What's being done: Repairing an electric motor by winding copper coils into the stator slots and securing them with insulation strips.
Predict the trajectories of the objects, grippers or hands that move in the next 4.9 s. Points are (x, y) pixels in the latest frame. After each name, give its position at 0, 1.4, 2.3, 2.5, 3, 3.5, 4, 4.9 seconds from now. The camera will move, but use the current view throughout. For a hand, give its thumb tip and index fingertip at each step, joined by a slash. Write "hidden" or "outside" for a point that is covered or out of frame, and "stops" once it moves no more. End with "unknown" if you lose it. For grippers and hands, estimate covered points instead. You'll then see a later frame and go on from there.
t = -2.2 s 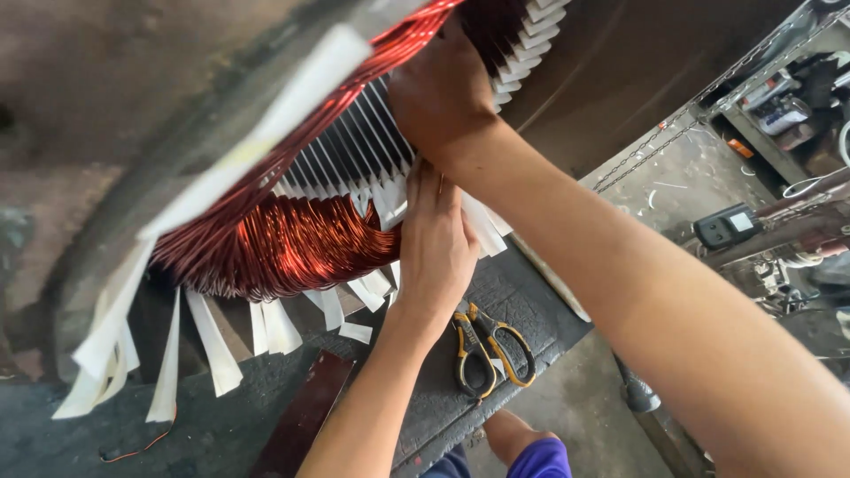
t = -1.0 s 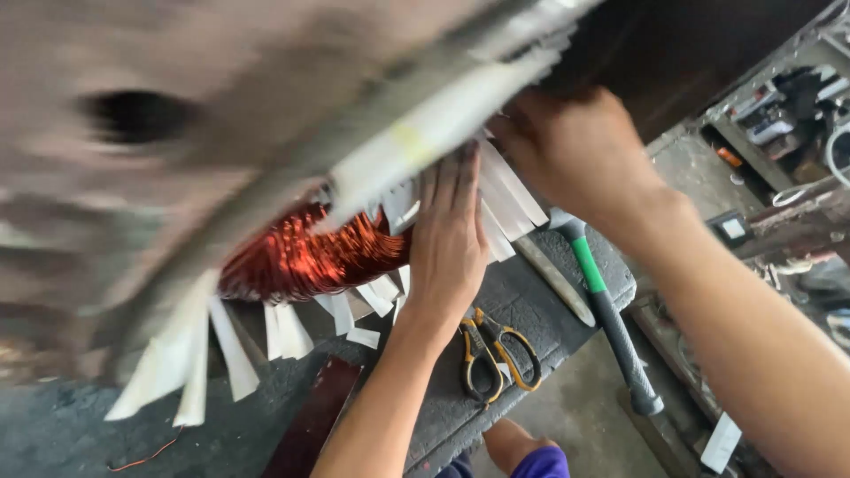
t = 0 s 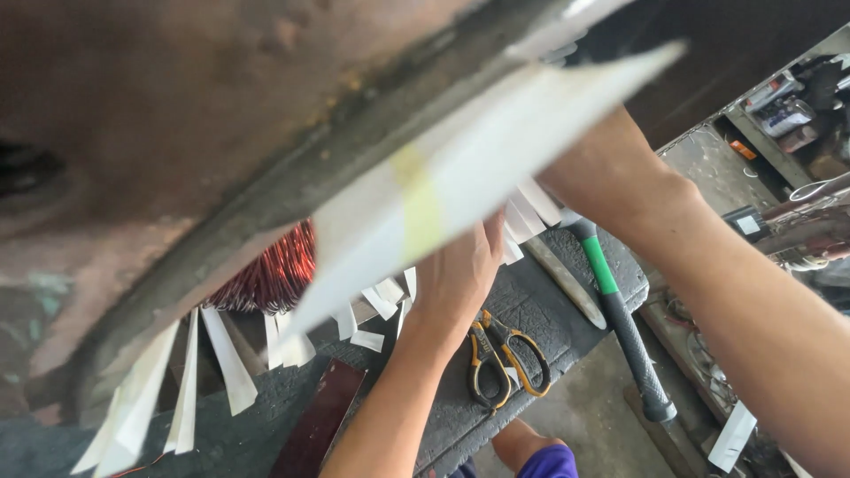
left hand: (504, 189)/(469, 162) (510, 192)/(486, 142) (509, 195)/(484, 149) stops
right hand: (508, 120)/(522, 118) (611, 214)/(603, 195) (541, 226)/(582, 186) (545, 224)/(582, 186) (546, 220)/(584, 187) (545, 203)/(585, 176) stops

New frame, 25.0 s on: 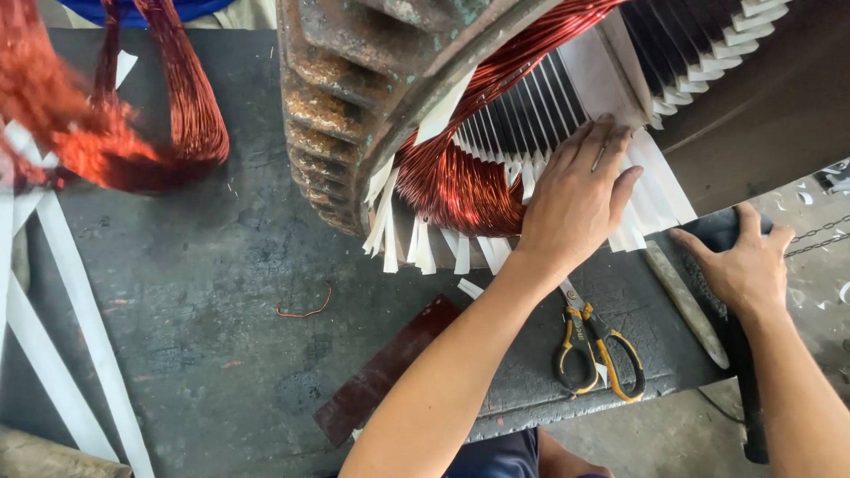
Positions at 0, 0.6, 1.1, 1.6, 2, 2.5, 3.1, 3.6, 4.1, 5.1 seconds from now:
left hand: (641, 171)/(627, 128) (641, 171)/(627, 128) (640, 171)/(627, 128) (657, 141)/(626, 72) (656, 122)/(628, 62) (650, 134)/(627, 83) (653, 143)/(629, 83) (660, 152)/(629, 86) stops

